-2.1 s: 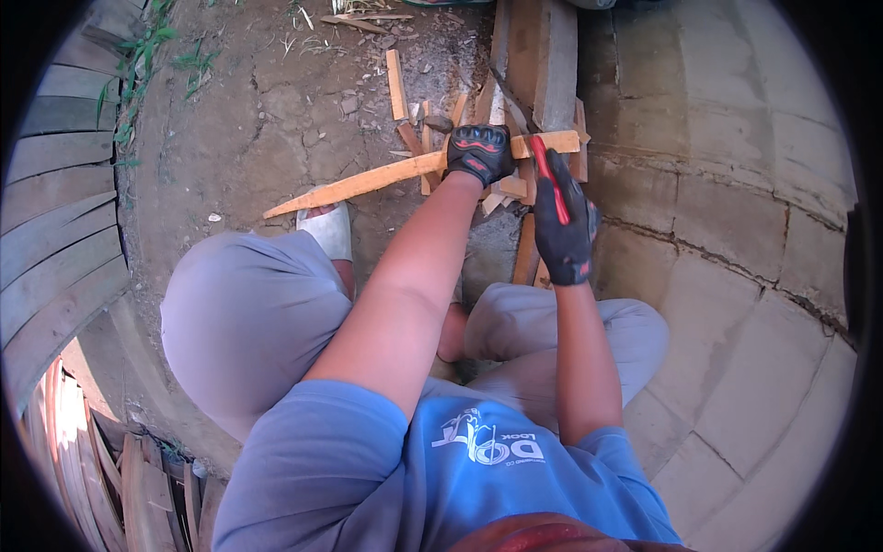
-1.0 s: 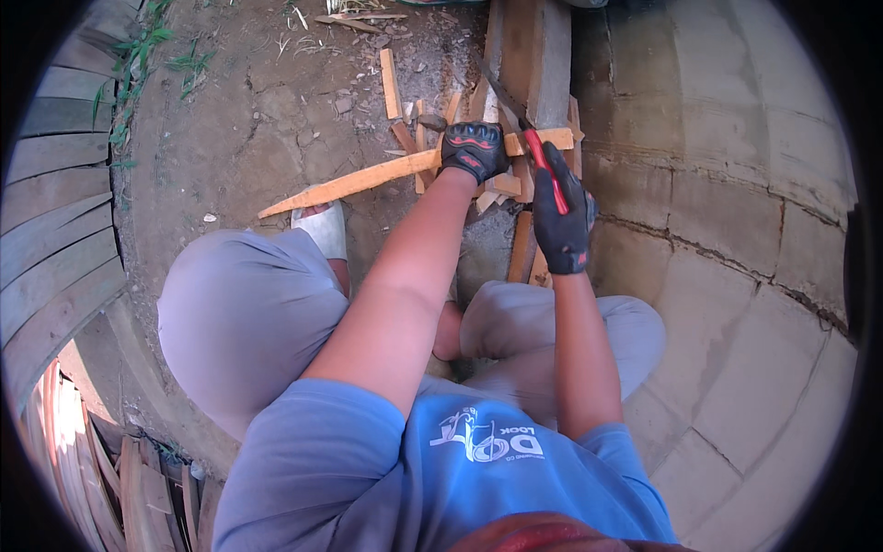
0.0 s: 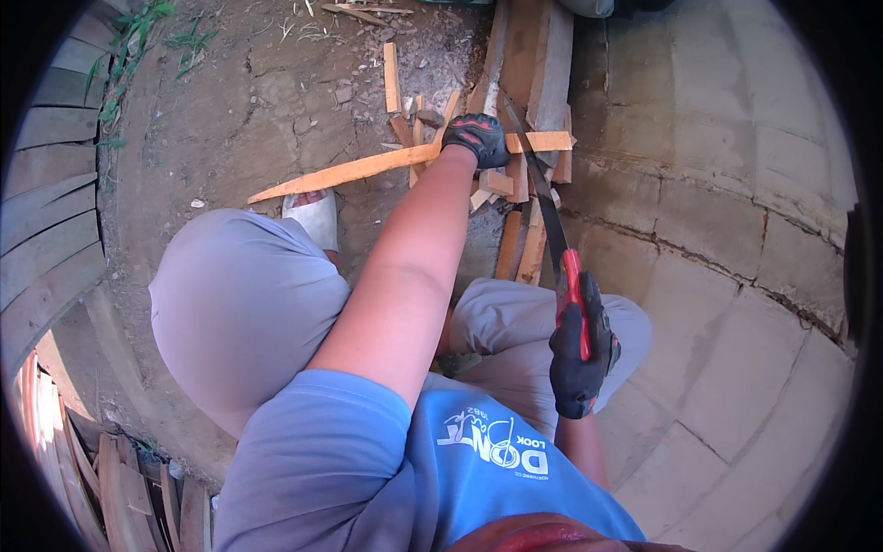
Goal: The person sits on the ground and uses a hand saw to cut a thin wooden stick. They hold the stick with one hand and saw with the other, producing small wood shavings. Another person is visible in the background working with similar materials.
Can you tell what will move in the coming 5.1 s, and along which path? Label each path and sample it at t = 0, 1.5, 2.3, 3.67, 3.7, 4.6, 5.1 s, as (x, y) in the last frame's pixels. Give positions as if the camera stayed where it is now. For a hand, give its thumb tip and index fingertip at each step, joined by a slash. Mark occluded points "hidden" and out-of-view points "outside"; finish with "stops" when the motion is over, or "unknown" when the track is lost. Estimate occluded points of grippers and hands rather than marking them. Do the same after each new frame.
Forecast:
long pointed wooden stick: (414, 155) (417, 151) (418, 154) (429, 138) stops
red-handled hand saw: (555, 232) (574, 222) (548, 167) (568, 178) (569, 184) (568, 216) (555, 162)
left hand: (502, 155)/(490, 140) (496, 149)/(483, 137) (501, 151)/(484, 137) (508, 145)/(493, 130) (510, 145)/(494, 129) (498, 137)/(488, 129) (504, 140)/(492, 133)
right hand: (575, 307)/(583, 279) (588, 284)/(600, 252) (553, 223)/(559, 195) (583, 243)/(592, 211) (587, 247)/(595, 215) (582, 286)/(591, 257) (572, 222)/(578, 193)

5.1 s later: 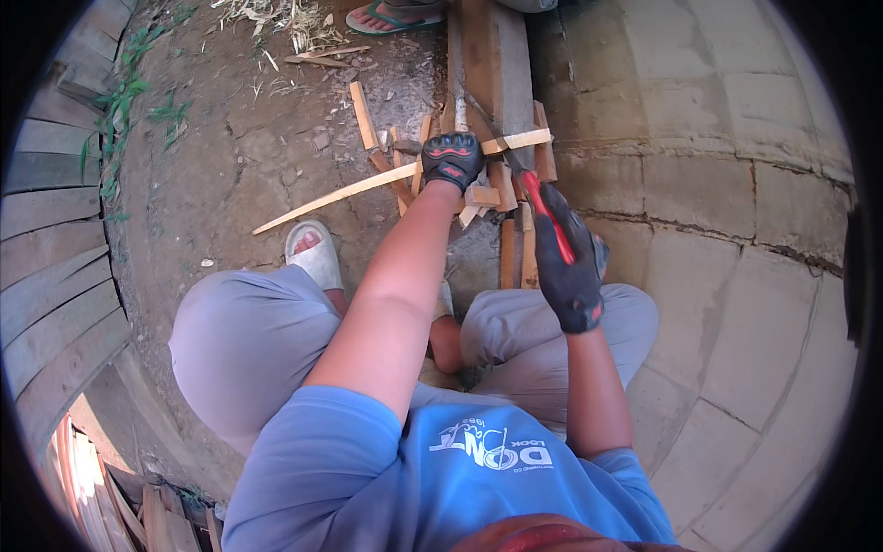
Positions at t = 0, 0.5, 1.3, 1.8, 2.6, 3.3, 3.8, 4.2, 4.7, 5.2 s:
red-handled hand saw: (517, 167) (560, 266) (537, 234) (559, 214) (561, 237) (572, 244) (568, 249) (546, 249) (531, 257) (534, 291)
left hand: (479, 152)/(466, 147) (473, 148)/(466, 148) (473, 144)/(464, 140) (470, 147)/(466, 146) (462, 152)/(445, 145) (446, 151)/(441, 144) (470, 161)/(451, 150) (478, 161)/(468, 157) (468, 160)/(461, 158) (478, 163)/(464, 161)
right hand: (545, 221)/(547, 191) (584, 345)/(589, 312) (553, 296)/(558, 265) (583, 288)/(589, 256) (573, 290)/(582, 264) (572, 305)/(580, 276) (578, 303)/(587, 275) (565, 310)/(571, 282) (545, 320)/(550, 288) (554, 360)/(559, 330)

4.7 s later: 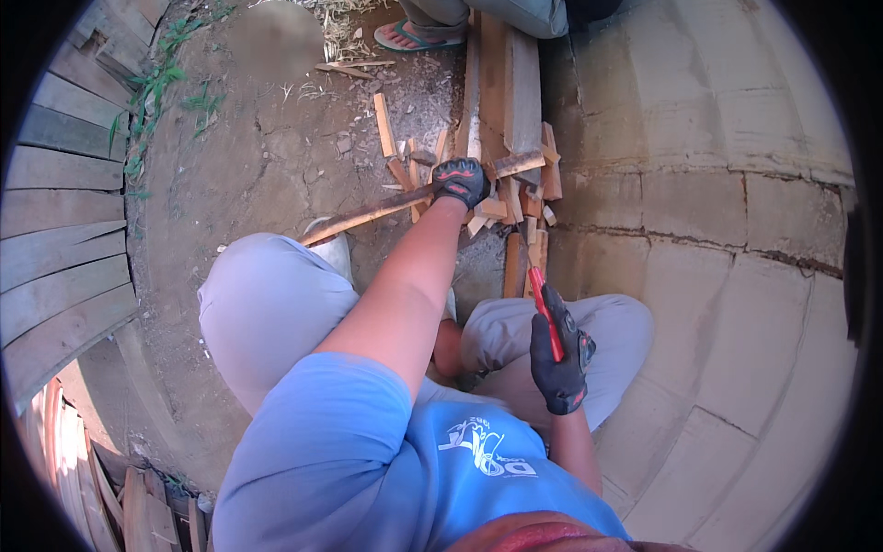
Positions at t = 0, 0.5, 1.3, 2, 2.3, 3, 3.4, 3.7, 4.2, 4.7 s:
red-handled hand saw: (530, 262) (532, 295) (546, 292) (508, 192) (494, 159) (512, 217) (494, 159) (543, 288) (498, 172) (499, 178)
right hand: (541, 323)/(547, 292) (548, 363)/(554, 332) (565, 362)/(573, 333) (528, 238)/(532, 212) (507, 202)/(511, 178) (532, 268)/(534, 241) (512, 202)/(516, 179) (561, 359)/(570, 330) (516, 217)/(518, 191) (511, 234)/(517, 206)

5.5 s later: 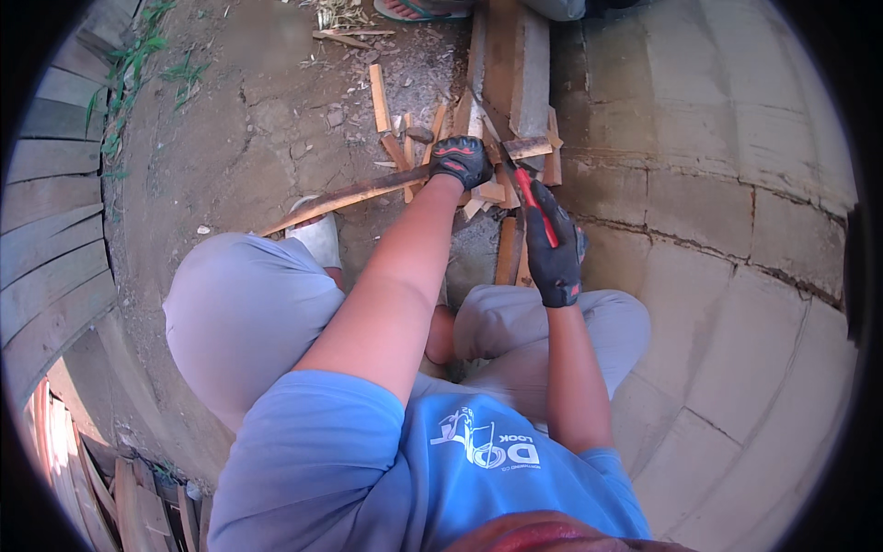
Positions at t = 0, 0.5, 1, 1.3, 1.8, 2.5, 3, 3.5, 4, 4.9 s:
red-handled hand saw: (512, 166) (507, 177) (513, 175) (541, 242) (506, 156) (515, 174) (531, 208) (555, 168) (526, 190) (507, 142)
left hand: (485, 165)/(476, 159) (487, 164)/(476, 157) (486, 171)/(477, 165) (482, 177)/(478, 168) (480, 166)/(472, 160) (492, 161)/(478, 151) (489, 155)/(478, 147) (488, 146)/(475, 138) (487, 153)/(474, 148) (494, 161)/(477, 150)
right hand: (534, 214)/(538, 188) (515, 229)/(521, 200) (530, 226)/(536, 198) (558, 309)/(563, 281) (530, 209)/(531, 183) (528, 228)/(535, 198) (549, 271)/(556, 240) (570, 224)/(583, 195) (532, 237)/(546, 206) (520, 190)/(527, 165)

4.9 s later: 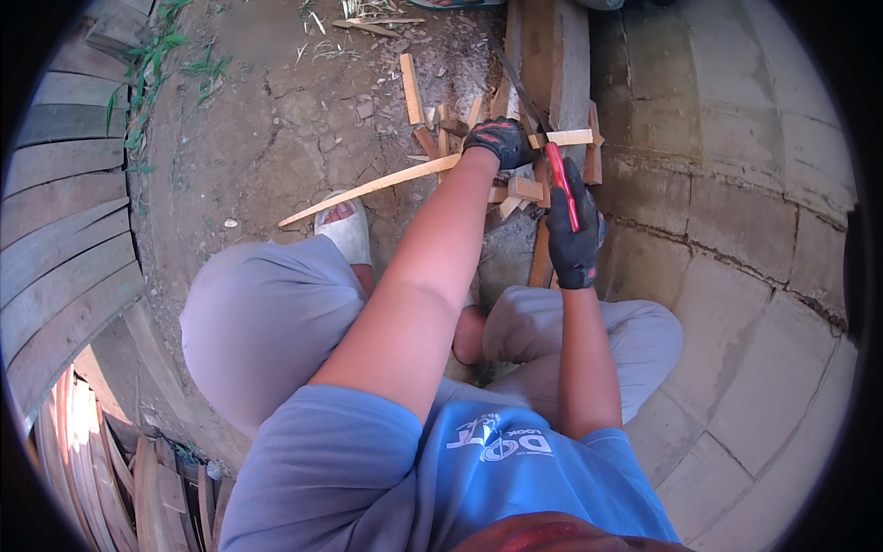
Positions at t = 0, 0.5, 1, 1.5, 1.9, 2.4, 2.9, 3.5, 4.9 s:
long pointed wooden stick: (439, 164) (441, 167) (440, 168) (438, 160) (437, 156) (460, 144) (442, 152) (440, 133) (424, 127)
red-handled hand saw: (545, 138) (535, 125) (583, 246) (651, 176) (795, 349) (732, 392) (673, 397) (661, 372) (634, 358)
left hand: (531, 155)/(513, 142) (532, 151)/(518, 146) (524, 150)/(514, 144) (523, 148)/(507, 140) (512, 143)/(496, 129) (527, 147)/(502, 133) (520, 232)/(516, 222) (523, 223)/(518, 217) (511, 220)/(507, 208)
right hand: (558, 190)/(566, 163) (549, 171)/(560, 147) (595, 321)/(610, 289) (582, 176)/(584, 158) (566, 223)/(559, 206) (636, 179)/(616, 186) (538, 295)/(534, 286) (535, 275)/(545, 285) (527, 258)/(537, 265)

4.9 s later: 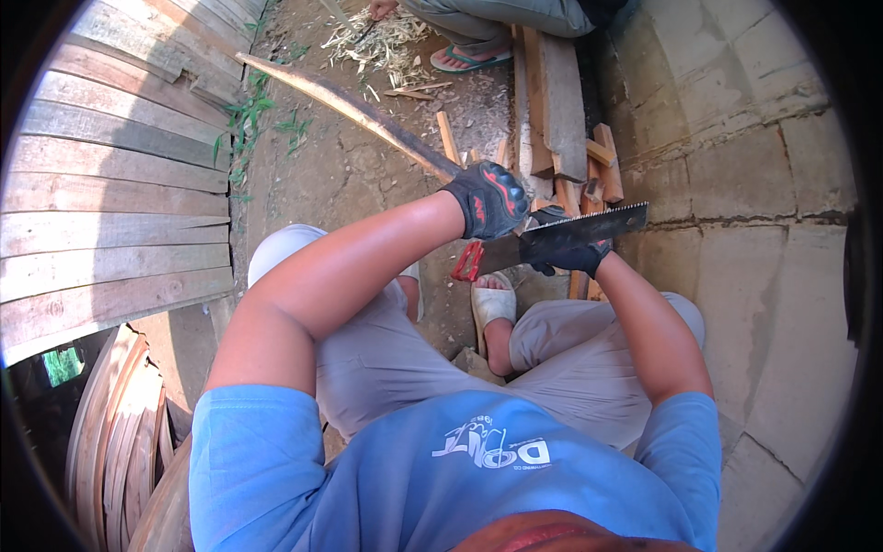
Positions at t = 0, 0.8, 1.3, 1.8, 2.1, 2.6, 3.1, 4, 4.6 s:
long pointed wooden stick: (425, 155) (426, 156) (428, 151) (414, 166) (419, 178) (437, 179) (402, 218) (421, 214) (423, 185)
red-handled hand saw: (521, 248) (516, 248) (514, 261) (548, 250) stops
left hand: (503, 219)/(499, 209) (496, 214)/(493, 206) (497, 210)/(497, 203) (489, 217)/(487, 209) (492, 224)/(486, 215) (505, 242)/(496, 219) (501, 244)/(488, 219) (503, 251)/(503, 238) (513, 229)/(503, 195)
right hand: (525, 252)/(537, 259) (521, 243)/(515, 229) (519, 233)/(525, 225) (517, 226)/(525, 222) (518, 229)/(522, 225) (521, 263)/(530, 265) (514, 234)/(519, 213) (530, 272)/(542, 275) (525, 219)/(531, 202)

